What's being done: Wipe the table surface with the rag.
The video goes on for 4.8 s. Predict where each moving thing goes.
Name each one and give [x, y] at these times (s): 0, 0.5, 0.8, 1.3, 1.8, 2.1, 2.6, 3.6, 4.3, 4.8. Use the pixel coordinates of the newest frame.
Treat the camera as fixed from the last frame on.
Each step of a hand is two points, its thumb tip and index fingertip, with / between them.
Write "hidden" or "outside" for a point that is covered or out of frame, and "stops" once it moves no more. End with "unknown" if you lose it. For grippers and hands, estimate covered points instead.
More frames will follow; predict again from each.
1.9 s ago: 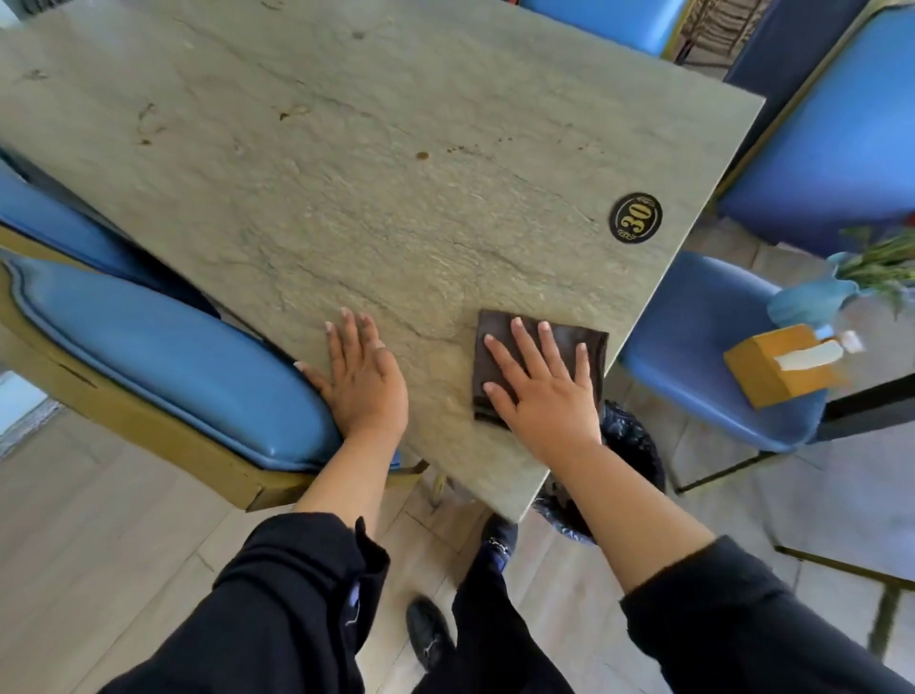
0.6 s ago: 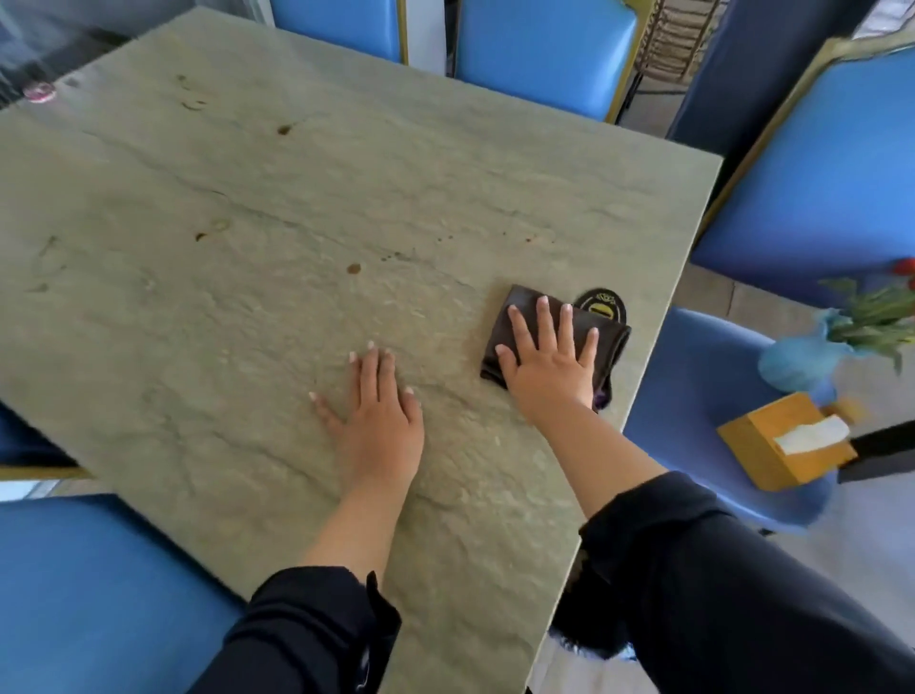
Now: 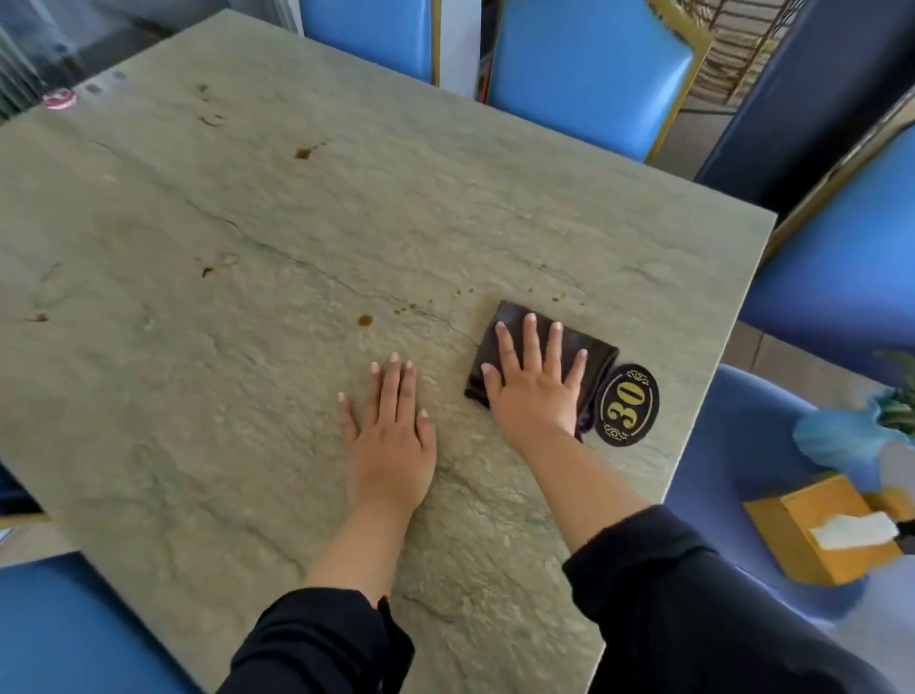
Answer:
dark brown folded rag: [540, 366] [523, 403] [550, 349] [582, 265] [614, 236] [542, 232] [447, 284] [295, 351] [181, 470] [227, 533]
left hand: [416, 413]/[401, 367] [532, 394]/[519, 358] [594, 368]/[599, 326] [616, 277]/[634, 249] [648, 244]/[667, 221] [582, 229]/[578, 202] [484, 281]/[478, 249] [333, 343]/[327, 306] [230, 444]/[205, 408] [274, 505]/[245, 460]
right hand: [489, 362]/[504, 319] [620, 361]/[614, 329] [650, 367]/[648, 322] [653, 304]/[668, 266] [657, 316]/[669, 264] [657, 315]/[665, 265] [570, 342]/[590, 293] [454, 373]/[459, 328] [419, 429]/[423, 385] [423, 442]/[420, 400]

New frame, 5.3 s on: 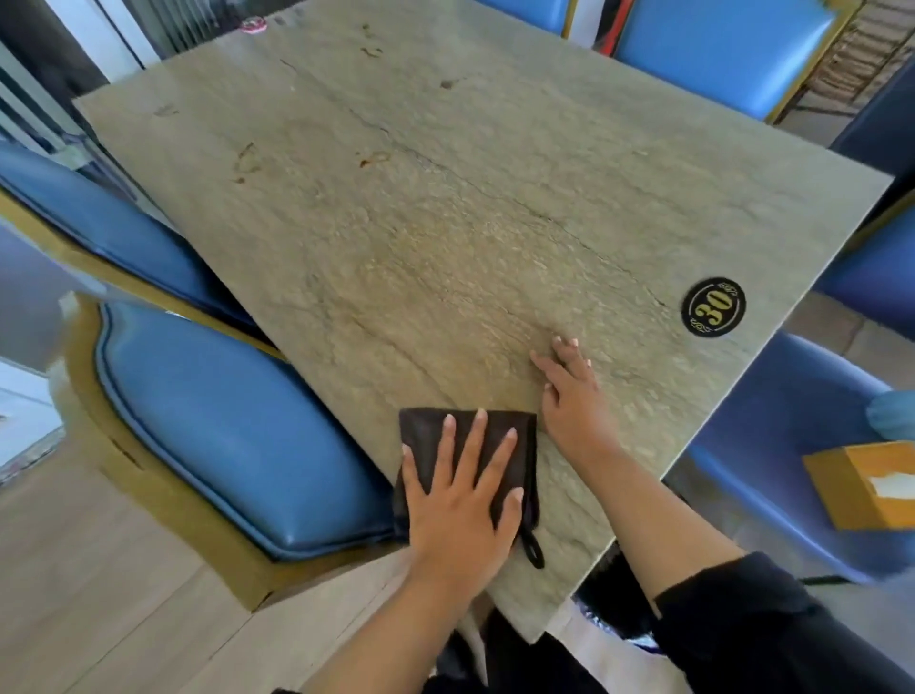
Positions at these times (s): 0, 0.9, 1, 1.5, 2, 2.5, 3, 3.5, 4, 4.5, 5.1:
dark brown folded rag: [467, 474] [549, 280] [585, 283] [580, 361] [462, 329] [447, 303] [382, 245] [364, 231] [329, 176] [344, 156] [436, 137]
left hand: [514, 492]/[507, 433] [596, 278]/[586, 245] [629, 287]/[624, 251] [566, 320]/[580, 279] [404, 283]/[428, 257] [364, 255]/[381, 224] [311, 211]/[315, 173] [305, 165]/[325, 144] [329, 143]/[344, 118] [325, 128]/[348, 121] [377, 135]/[401, 121]
right hand: [552, 381]/[537, 349] [697, 374]/[717, 309] [698, 372]/[715, 307] [639, 358]/[630, 326] [429, 308]/[452, 274] [416, 273]/[454, 251] [362, 225]/[392, 204] [341, 213]/[384, 206] [309, 164]/[342, 157] [326, 139]/[360, 129] [420, 113]/[449, 103]

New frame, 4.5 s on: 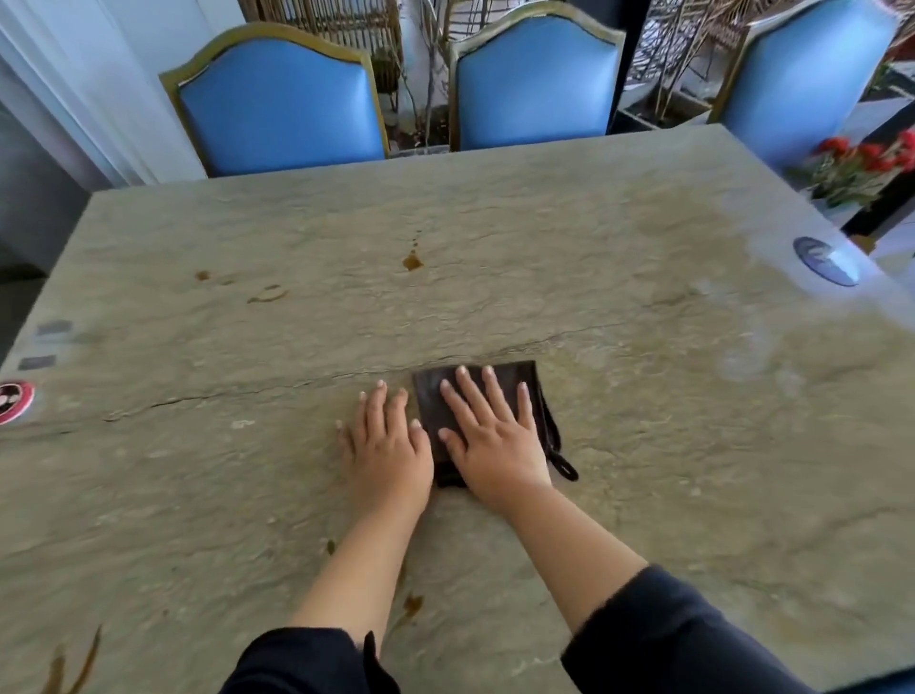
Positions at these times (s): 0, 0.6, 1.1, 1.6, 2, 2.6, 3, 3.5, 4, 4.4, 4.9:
dark brown folded rag: [483, 422] [504, 315] [539, 261] [557, 307] [475, 422] [457, 516] [475, 472] [370, 572] [286, 614] [313, 587] [379, 437]
left hand: [411, 418]/[398, 386] [468, 368]/[449, 332] [462, 323]/[431, 289] [433, 340]/[412, 309] [381, 431]/[374, 405] [393, 471]/[388, 422] [551, 502]/[538, 438] [419, 630]/[443, 549] [306, 668]/[352, 602] [349, 643]/[387, 577] [421, 464]/[439, 416]
right hand: [443, 428]/[448, 380] [468, 308]/[474, 277] [504, 250]/[519, 227] [521, 298]/[536, 269] [442, 440]/[432, 392] [467, 502]/[482, 452] [606, 533]/[633, 491] [569, 538]/[599, 489] [443, 563]/[471, 520] [436, 556]/[468, 516] [423, 554]/[465, 514]

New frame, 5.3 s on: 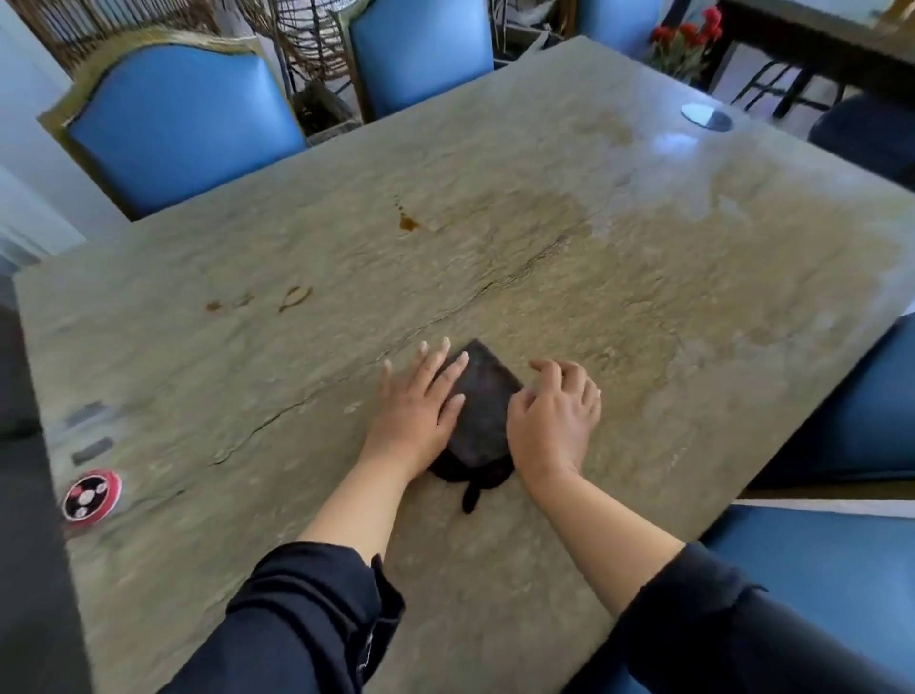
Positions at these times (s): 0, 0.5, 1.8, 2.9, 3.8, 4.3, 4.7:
dark brown folded rag: [475, 412] [473, 294] [378, 231] [347, 292] [279, 307] [302, 243] [217, 289]
left hand: [462, 392]/[461, 351] [376, 356]/[365, 331] [354, 285]/[335, 271] [377, 280]/[369, 247] [313, 295]/[308, 261] [332, 227]/[328, 204] [250, 260]/[236, 241]
right hand: [531, 392]/[536, 366] [438, 289]/[454, 258] [351, 240]/[341, 213] [434, 298]/[434, 258] [344, 299]/[366, 267] stops

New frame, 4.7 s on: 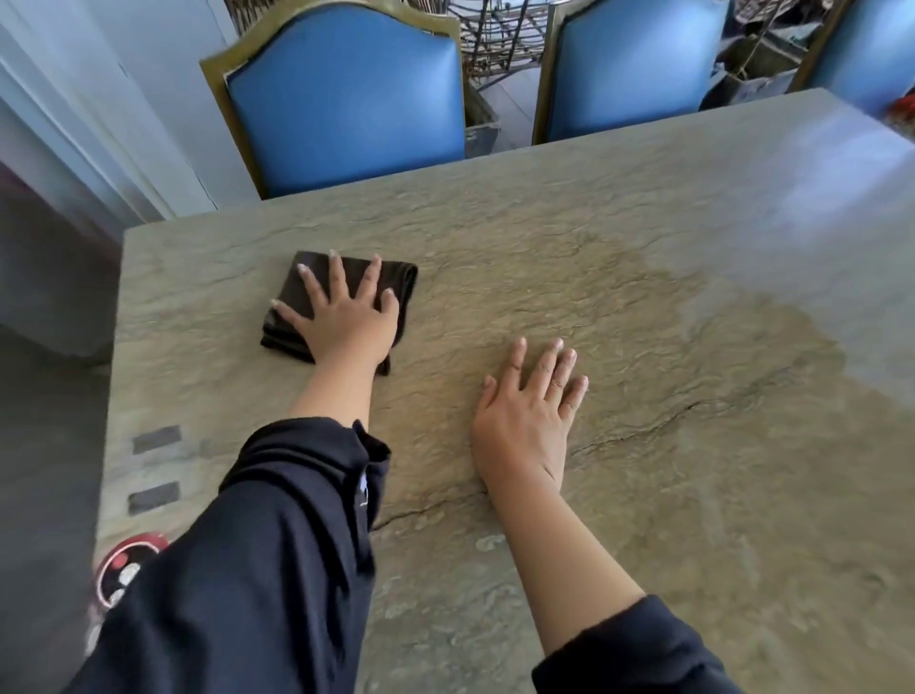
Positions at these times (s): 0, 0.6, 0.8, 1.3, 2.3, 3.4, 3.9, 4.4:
dark brown folded rag: [340, 312] [243, 434] [355, 555] [401, 613] [488, 570] outside outside outside
left hand: [390, 287]/[377, 257] [295, 401]/[276, 358] [417, 546]/[408, 478] [472, 611]/[460, 533] [562, 560]/[550, 493] outside outside outside
right hand: [497, 375]/[530, 338] [497, 377]/[529, 340] [486, 388]/[508, 351] [539, 551]/[528, 489] [678, 621]/[656, 550] outside outside outside

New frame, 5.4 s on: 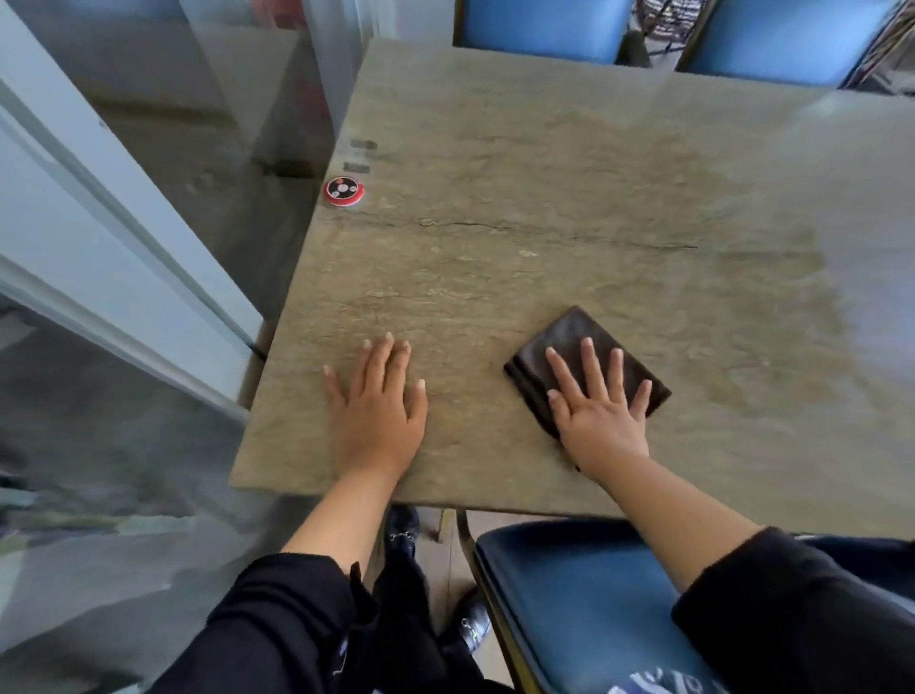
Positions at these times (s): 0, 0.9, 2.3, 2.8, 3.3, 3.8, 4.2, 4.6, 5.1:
dark brown folded rag: [586, 381] [490, 423] [639, 415] [690, 440] [763, 395] [801, 463] [802, 427] [721, 452] [578, 442]
left hand: [417, 383]/[402, 349] [424, 373]/[423, 341] [695, 442]/[686, 376] [735, 492]/[742, 425] [805, 436]/[822, 386] [851, 522]/[867, 472] [860, 450]/[855, 384] [766, 488]/[779, 431] [622, 463]/[616, 402]
right hand: [553, 387]/[556, 345] [478, 433]/[466, 381] [817, 448]/[799, 406] [866, 450]/[897, 403] [871, 464]/outside [886, 467]/outside [914, 521]/outside [807, 439]/[813, 386] [672, 416]/[664, 343]

